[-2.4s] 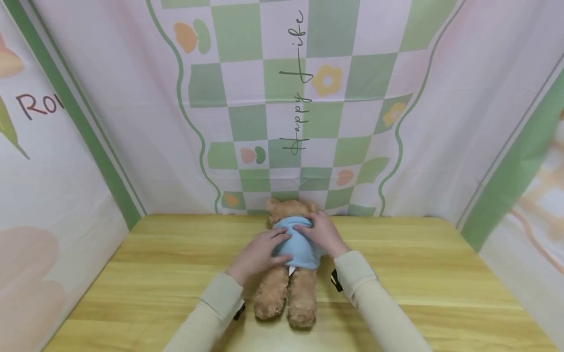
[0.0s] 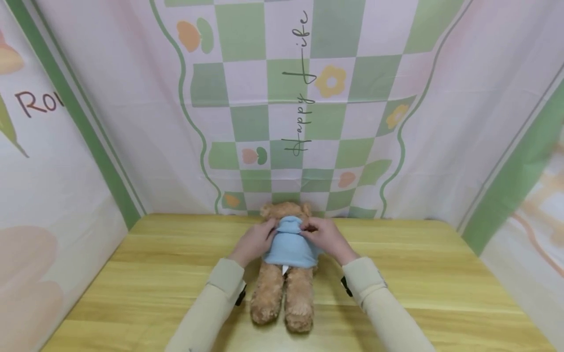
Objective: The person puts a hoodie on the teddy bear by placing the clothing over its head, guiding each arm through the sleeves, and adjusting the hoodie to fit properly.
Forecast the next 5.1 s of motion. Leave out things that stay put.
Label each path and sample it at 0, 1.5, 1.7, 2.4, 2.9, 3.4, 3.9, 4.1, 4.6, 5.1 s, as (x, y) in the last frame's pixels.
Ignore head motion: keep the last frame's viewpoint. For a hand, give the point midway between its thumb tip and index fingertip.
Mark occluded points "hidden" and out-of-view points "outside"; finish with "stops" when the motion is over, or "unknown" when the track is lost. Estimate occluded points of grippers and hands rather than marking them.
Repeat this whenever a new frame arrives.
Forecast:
brown teddy bear: (287, 262) (282, 261) (283, 259) (307, 263) (301, 262) (287, 261) (283, 254) (283, 255) (293, 255) (302, 254)
light blue toy hoodie: (291, 243) (288, 240) (288, 238) (297, 240) (287, 239) (277, 235) (280, 233) (281, 234) (290, 234) (298, 234)
left hand: (291, 230) (297, 244) (295, 243) (304, 243) (289, 245) (289, 237) (281, 241) (281, 242) (289, 247) (298, 243)
right hand: (311, 231) (315, 247) (315, 246) (321, 236) (306, 235) (302, 248) (310, 250) (312, 250) (326, 244) (330, 244)

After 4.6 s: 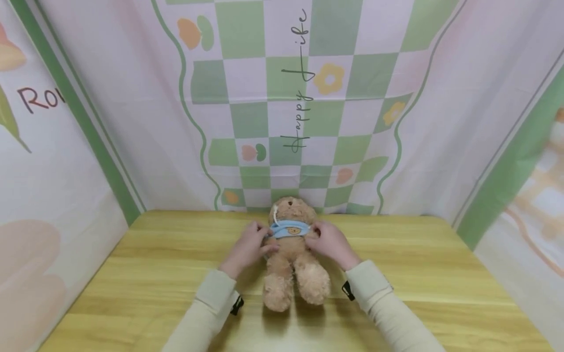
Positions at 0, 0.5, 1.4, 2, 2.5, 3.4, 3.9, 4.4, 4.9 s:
light blue toy hoodie: (289, 230) (296, 229) (293, 232) (295, 233) (295, 235) (298, 236) (298, 237) (300, 239) (303, 241)
left hand: (288, 242) (296, 239) (291, 244) (294, 244) (293, 248) (307, 245) (309, 246) (306, 249) (314, 251)
right hand: (324, 239) (328, 239) (326, 237) (327, 241) (327, 244) (334, 243) (331, 243) (334, 236) (336, 232)

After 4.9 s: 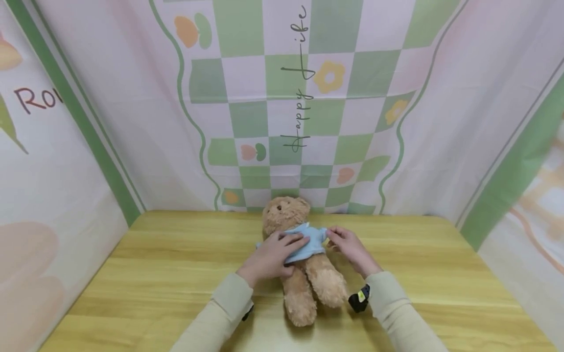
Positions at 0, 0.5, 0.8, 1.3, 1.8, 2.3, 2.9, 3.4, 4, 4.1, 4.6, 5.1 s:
left hand: (314, 252) (320, 253) (329, 253) (330, 247) (325, 249) (322, 249) (318, 248) (325, 240) (326, 245) (327, 244) stops
right hand: (337, 233) (339, 245) (337, 244) (342, 237) (337, 243) (345, 245) (343, 235) (339, 237) (355, 232) (350, 230) (348, 241) (350, 228)

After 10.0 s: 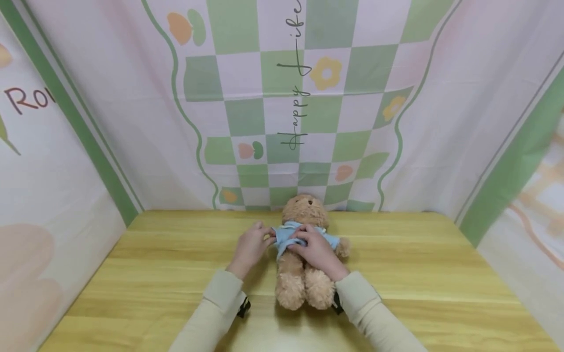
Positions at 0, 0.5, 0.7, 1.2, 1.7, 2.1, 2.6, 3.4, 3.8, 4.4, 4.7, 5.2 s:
left hand: (287, 239) (274, 236) (273, 231) (279, 232) (271, 229) (273, 229) (278, 229) (297, 245) (294, 253) (283, 232) stops
right hand: (299, 243) (299, 247) (300, 246) (298, 245) (302, 252) (299, 244) (317, 244) (321, 244) (323, 253) (344, 229) (334, 235) (340, 232)

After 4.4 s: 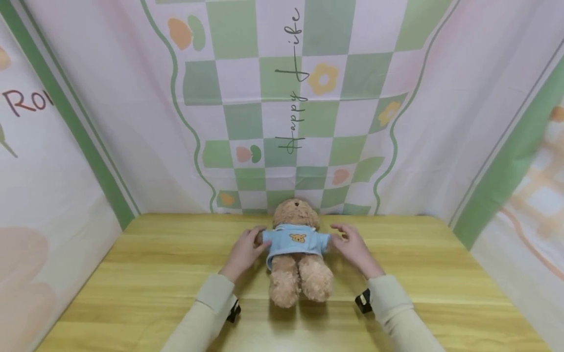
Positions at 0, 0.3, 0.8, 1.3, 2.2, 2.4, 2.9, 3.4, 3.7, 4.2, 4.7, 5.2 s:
left hand: (281, 235) (280, 233) (278, 234) (278, 235) (277, 235) (275, 234) (273, 235) (273, 234) (273, 233) (275, 232) (271, 228) (271, 241)
right hand: (341, 231) (331, 238) (336, 235) (336, 241) (336, 245) (339, 244) (335, 250) (337, 248) (337, 240) (331, 232) (334, 231) (335, 232)

